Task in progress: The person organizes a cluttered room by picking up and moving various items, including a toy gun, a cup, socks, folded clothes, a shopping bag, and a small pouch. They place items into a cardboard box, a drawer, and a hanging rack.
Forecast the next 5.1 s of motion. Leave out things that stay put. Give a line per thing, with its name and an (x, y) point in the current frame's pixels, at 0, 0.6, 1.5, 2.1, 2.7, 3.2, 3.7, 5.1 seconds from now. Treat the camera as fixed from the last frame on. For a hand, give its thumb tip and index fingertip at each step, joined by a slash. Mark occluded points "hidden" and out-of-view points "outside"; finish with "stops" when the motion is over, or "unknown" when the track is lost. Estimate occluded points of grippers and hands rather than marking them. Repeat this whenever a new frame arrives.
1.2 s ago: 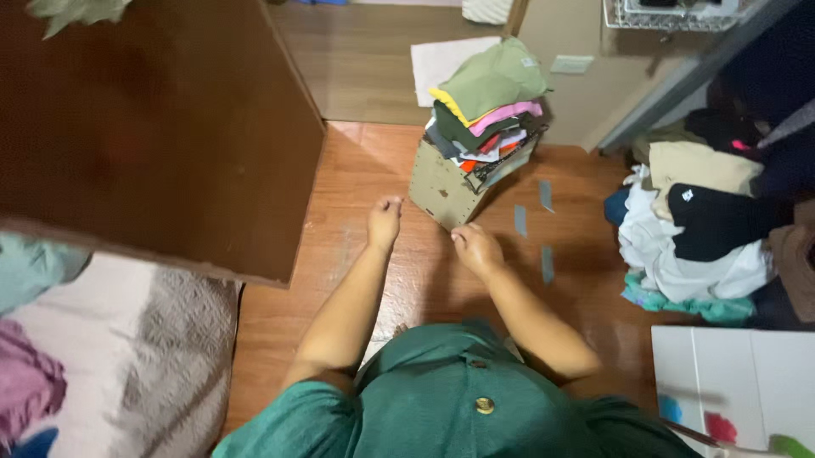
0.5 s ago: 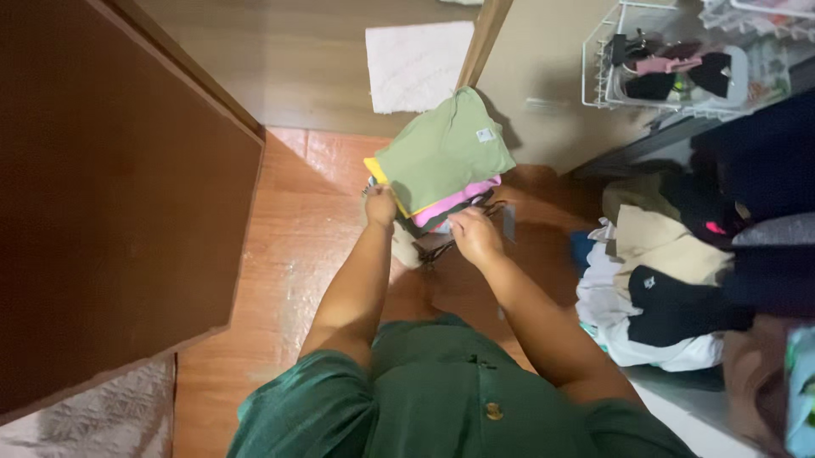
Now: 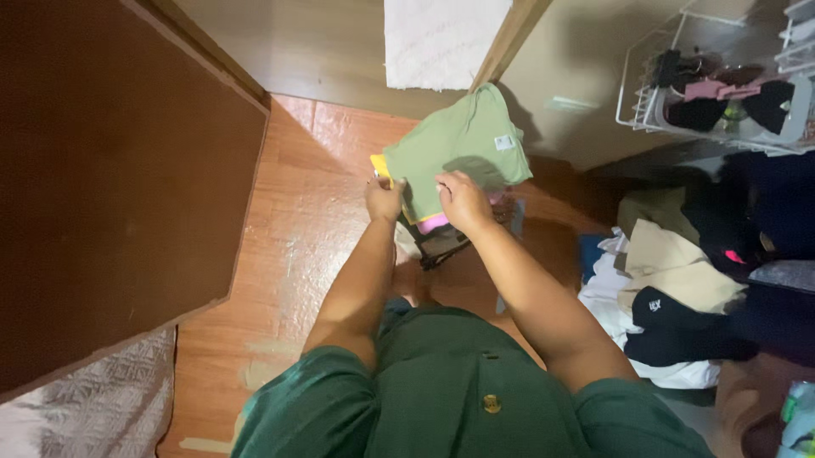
folded olive green shirt: (458, 149) (547, 161) (465, 172) (551, 93) (477, 153) (490, 151) (512, 128) (791, 287)
folded yellow shirt: (379, 167) (379, 167) (420, 202) (517, 121) (429, 171) (419, 184) (474, 134) (590, 223)
folded red buttoned shirt: hidden hidden hidden (453, 182) (425, 176) (409, 189) (466, 156) (537, 218)
folded pink garment: (436, 223) (436, 223) (436, 223) (436, 223) (458, 222) (451, 237) (480, 188) (536, 252)
left hand: (403, 180)/(391, 181) (422, 213)/(421, 212) (426, 201)/(424, 197) (407, 216)/(408, 220) (426, 188)/(439, 191) (415, 200)/(421, 201) (411, 202)/(422, 193) (553, 203)/(571, 208)
right hand: (443, 187)/(439, 178) (565, 160)/(574, 151) (438, 201)/(438, 179) (560, 123)/(568, 100) (443, 209)/(455, 162) (434, 208)/(438, 182) (493, 185)/(497, 159) (578, 236)/(580, 231)

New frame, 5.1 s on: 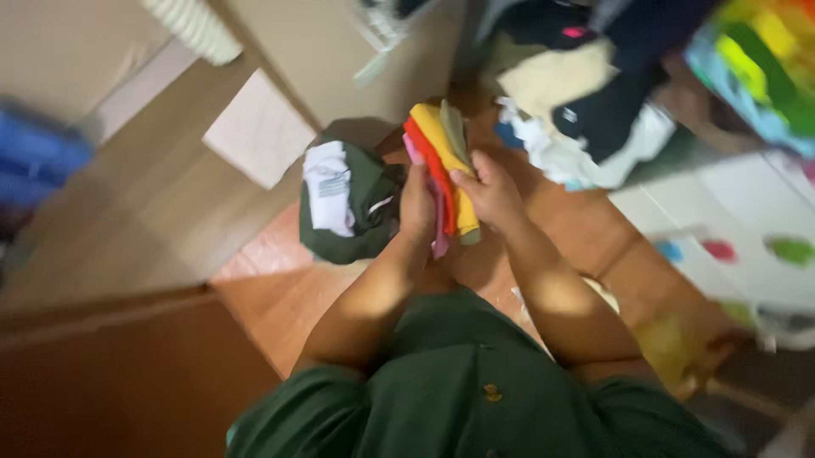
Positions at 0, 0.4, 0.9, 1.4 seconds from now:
folded olive green shirt: (457, 142) (527, 195) (597, 284) (691, 369)
folded yellow shirt: (444, 155) (507, 214) (558, 304) (637, 353)
folded red buttoned shirt: (433, 172) (479, 214) (536, 277) (571, 298)
folded pink garment: (433, 204) (535, 236) (640, 319) (700, 384)
left hand: (416, 157)/(437, 149) (475, 192)/(495, 194) (570, 268)/(576, 259) (587, 295)/(582, 294)
right hand: (451, 169)/(455, 163) (508, 216)/(511, 201) (569, 297)/(577, 277) (659, 370)/(667, 358)

